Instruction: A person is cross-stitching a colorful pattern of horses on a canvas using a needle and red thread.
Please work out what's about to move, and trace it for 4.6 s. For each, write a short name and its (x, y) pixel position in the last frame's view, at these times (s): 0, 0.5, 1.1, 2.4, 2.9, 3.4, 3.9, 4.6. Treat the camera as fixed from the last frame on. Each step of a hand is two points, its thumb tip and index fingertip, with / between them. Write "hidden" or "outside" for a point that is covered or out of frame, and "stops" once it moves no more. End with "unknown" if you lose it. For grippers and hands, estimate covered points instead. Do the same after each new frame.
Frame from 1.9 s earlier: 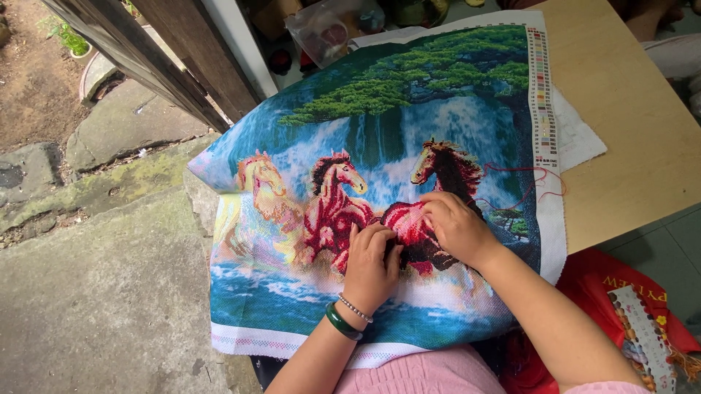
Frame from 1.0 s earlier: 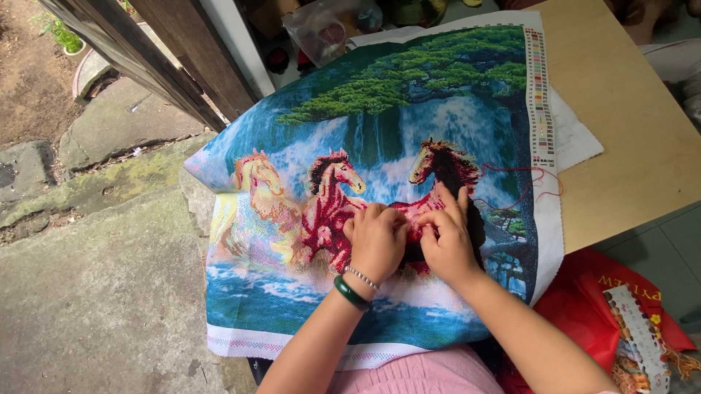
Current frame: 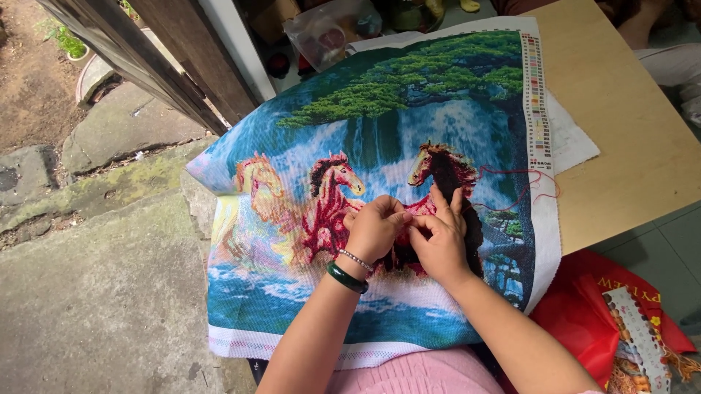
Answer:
right hand: (409, 231)/(411, 228) (411, 229)/(413, 229) (414, 231)/(412, 228) (411, 226)/(414, 227) (410, 226)/(414, 228) (422, 221)/(424, 227) (423, 221)/(421, 220) (416, 223)/(416, 217)

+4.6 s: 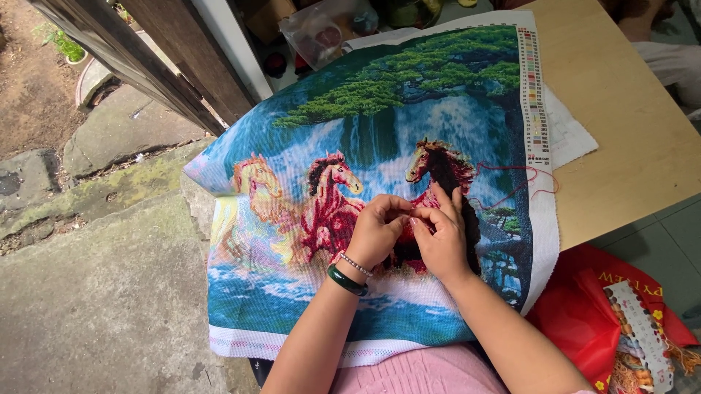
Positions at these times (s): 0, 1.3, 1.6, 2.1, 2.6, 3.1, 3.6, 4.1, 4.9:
needle with red thread: (506, 177) (504, 179) (504, 179) (502, 178) (504, 179) (502, 180) (500, 181) (497, 188) (485, 199)
left hand: (405, 220)/(411, 208) (403, 220)/(408, 202) (405, 220)/(407, 200) (406, 219)/(406, 198) (405, 221)/(406, 199) (403, 219)/(405, 197) stops
right hand: (413, 222)/(413, 216) (412, 223)/(406, 214) (419, 222)/(417, 217) (411, 227)/(402, 211) (411, 224)/(406, 216) (416, 222)/(410, 216) (415, 229)/(413, 224) (411, 242)/(408, 251) (433, 250)/(429, 256)

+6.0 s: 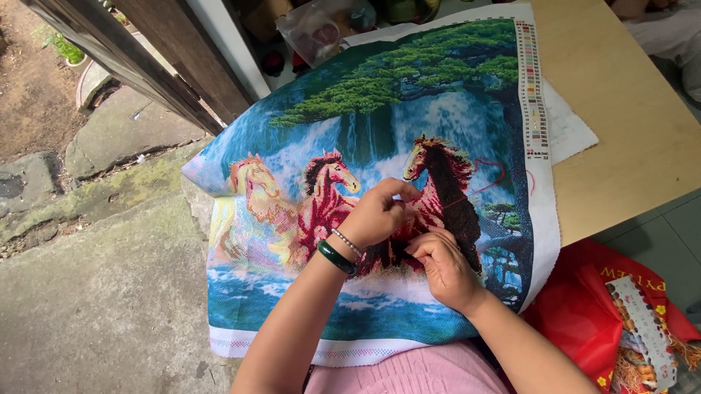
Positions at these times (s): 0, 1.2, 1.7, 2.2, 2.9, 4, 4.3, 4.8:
needle with red thread: (473, 192) (455, 190) (435, 194) (418, 196) (412, 193) (387, 172) (398, 165) (392, 159)
left hand: (397, 206)/(419, 196) (384, 217)/(402, 218) (394, 215)/(397, 207) (410, 199)/(406, 205) (394, 163)/(400, 185) (357, 124)/(367, 146) (384, 110)/(388, 135) (362, 201)/(352, 167)
right hand: (419, 255)/(417, 259) (439, 250)/(433, 248) (411, 277)/(408, 273) (406, 276)/(394, 257) (421, 241)/(410, 242) (418, 247)/(420, 219) (392, 224)/(391, 217) (412, 180)/(409, 180)

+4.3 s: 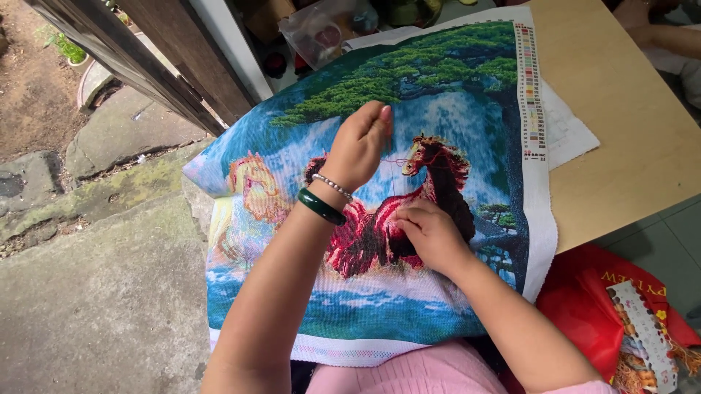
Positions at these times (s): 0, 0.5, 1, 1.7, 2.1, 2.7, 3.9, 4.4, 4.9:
needle with red thread: (400, 164) (394, 158) (388, 159) (397, 152) (398, 146) (491, 53) hidden outside outside
left hand: (388, 109)/(391, 134) (364, 199)/(355, 165) (423, 236)/(379, 187) (332, 200)/(350, 208) (331, 199)/(347, 205) (430, 86)/(436, 57) unknown
right hand: (393, 223)/(392, 216) (414, 179)/(410, 180) (411, 176)/(403, 179) (436, 150)/(437, 151) (444, 133)/(446, 135) outside unknown

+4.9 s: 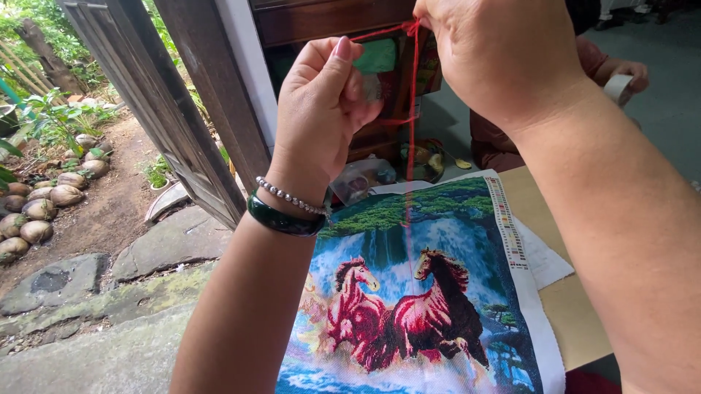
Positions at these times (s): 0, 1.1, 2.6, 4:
needle with red thread: (412, 120) (382, 100) (360, 103) hidden
left hand: (339, 45)/(352, 53) outside outside unknown
right hand: (431, 7)/(418, 15) (460, 93)/(457, 98) outside unknown

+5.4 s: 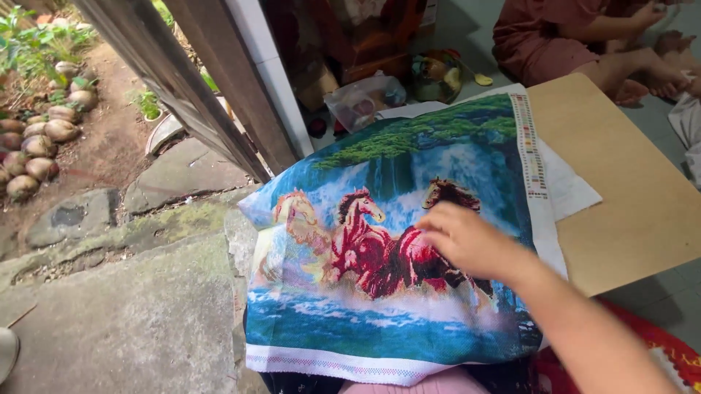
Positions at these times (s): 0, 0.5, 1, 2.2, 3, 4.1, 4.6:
needle with red thread: hidden (126, 269) (147, 270) (377, 275) (411, 260) (461, 253) (445, 252)
right hand: (424, 237)/(415, 230) (325, 282)/(311, 252) (348, 271)/(336, 266) (393, 264)/(394, 268) (422, 252)/(423, 253) (492, 244)/(495, 243) (471, 252)/(470, 252)

